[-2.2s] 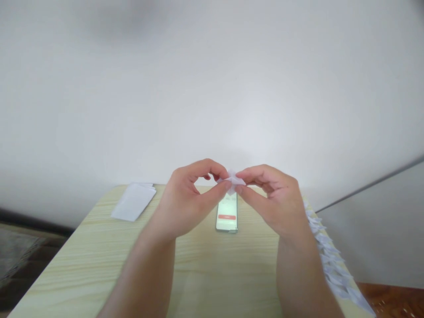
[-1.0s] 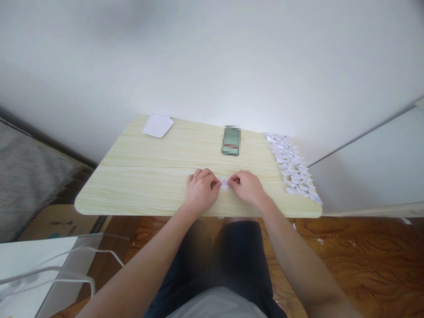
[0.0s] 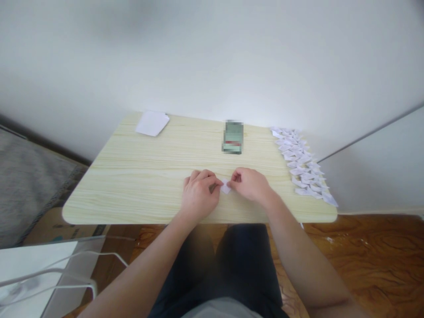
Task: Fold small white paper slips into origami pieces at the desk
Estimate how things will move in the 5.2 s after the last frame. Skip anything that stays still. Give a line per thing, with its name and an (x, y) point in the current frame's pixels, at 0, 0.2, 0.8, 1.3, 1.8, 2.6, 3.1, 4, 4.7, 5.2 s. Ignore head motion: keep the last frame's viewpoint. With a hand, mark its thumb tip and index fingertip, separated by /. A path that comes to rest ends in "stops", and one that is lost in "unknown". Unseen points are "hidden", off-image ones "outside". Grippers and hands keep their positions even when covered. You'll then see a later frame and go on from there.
white paper slip: (225, 187) (226, 186) (223, 211) (224, 209) (225, 193) (226, 192) (227, 191) (225, 188) stops
left hand: (218, 186)/(222, 186) (217, 186)/(221, 187) (217, 222)/(222, 213) (219, 212)/(220, 211) (222, 190)/(221, 190) (224, 190)/(223, 187) (225, 189)/(226, 195) (226, 192)/(226, 190) (223, 191)/(223, 190) (222, 188)/(223, 185)
right hand: (229, 184)/(233, 184) (233, 184)/(232, 182) (231, 224)/(225, 207) (229, 211)/(226, 211) (229, 191)/(231, 190) (230, 193)/(233, 188) (230, 189)/(229, 188) (229, 190)/(232, 189) (230, 190)/(231, 190) (226, 194)/(226, 189)

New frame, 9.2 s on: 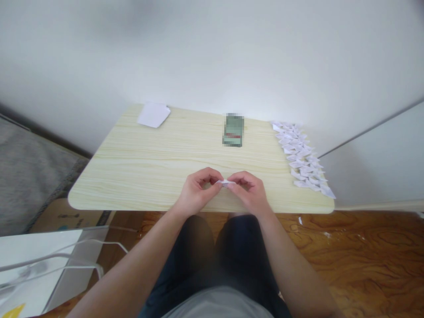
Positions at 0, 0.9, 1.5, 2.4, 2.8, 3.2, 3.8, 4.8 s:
white paper slip: (225, 183) (226, 181) (224, 178) (228, 178) (230, 173) (237, 177) (325, 199) hidden
left hand: (224, 184)/(223, 182) (225, 182)/(223, 181) (225, 181)/(225, 179) (224, 179)/(226, 176) (223, 171)/(223, 172) (232, 173)/(233, 175) (235, 176)/(233, 177) (191, 140)/(191, 140)
right hand: (228, 185)/(229, 182) (229, 184)/(228, 176) (229, 181)/(226, 179) (234, 179)/(233, 176) (236, 177)/(235, 174) (245, 178)/(241, 179) (323, 199)/(321, 199) (298, 182)/(297, 181)

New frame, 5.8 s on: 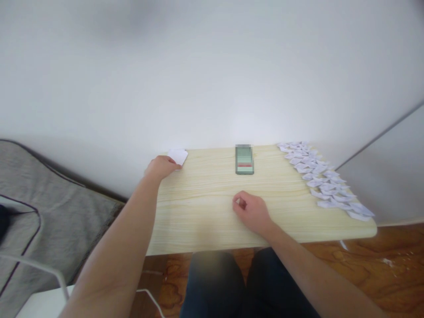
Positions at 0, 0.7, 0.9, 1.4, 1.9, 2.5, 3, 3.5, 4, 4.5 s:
white paper slip: (176, 157) (176, 157) (177, 158) (176, 159) (155, 127) (238, 105) (240, 115) (238, 106) (237, 110) (237, 111)
left hand: (181, 167)/(175, 166) (179, 167)/(175, 164) (181, 166)/(176, 166) (178, 170)/(175, 166) (152, 132)/(149, 133) (229, 111)/(228, 111) (233, 121)/(235, 120) (230, 114)/(230, 110) (230, 110)/(230, 112) (230, 108)/(232, 117)
right hand: (237, 204)/(234, 204) (238, 204)/(235, 203) (238, 204)/(235, 203) (237, 204)/(235, 204) (239, 198)/(236, 197) (234, 120)/(232, 97) (242, 132)/(235, 98) (240, 110)/(236, 117) (244, 107)/(241, 121) (241, 108)/(239, 123)

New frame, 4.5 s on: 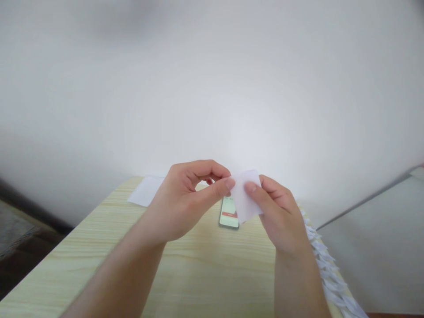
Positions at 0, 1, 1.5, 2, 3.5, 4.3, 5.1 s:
white paper slip: (246, 195) (246, 196) (243, 195) (238, 181) (243, 176) (240, 182) (239, 184)
left hand: (236, 180)/(235, 188) (234, 185)/(235, 188) (235, 180)/(233, 186) (228, 172)/(226, 174) (237, 188)/(237, 189) (236, 188)/(228, 169) (237, 189)/(235, 190)
right hand: (249, 183)/(242, 196) (257, 175)/(248, 194) (252, 177)/(244, 194) (250, 183)/(246, 194) (253, 188)/(249, 185) (254, 186)/(260, 188) (254, 184)/(255, 177)

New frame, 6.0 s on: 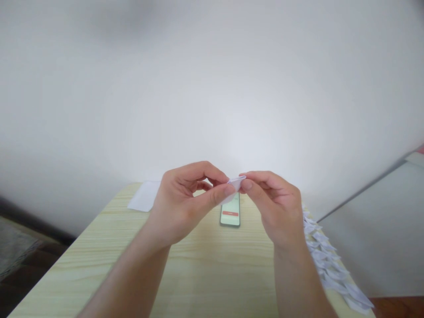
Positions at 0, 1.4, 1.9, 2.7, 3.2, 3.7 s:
white paper slip: (234, 186) (232, 191) (235, 194) (232, 182) (242, 195) (242, 186)
left hand: (234, 190)/(230, 190) (231, 185)/(230, 187) (228, 187)/(228, 195) (221, 181)/(219, 192) (227, 194)/(234, 181) (229, 193)/(230, 191)
right hand: (245, 183)/(243, 177) (244, 184)/(241, 184) (245, 182)/(241, 183) (244, 184)/(243, 188) (250, 183)/(247, 188) (242, 206)/(243, 185)

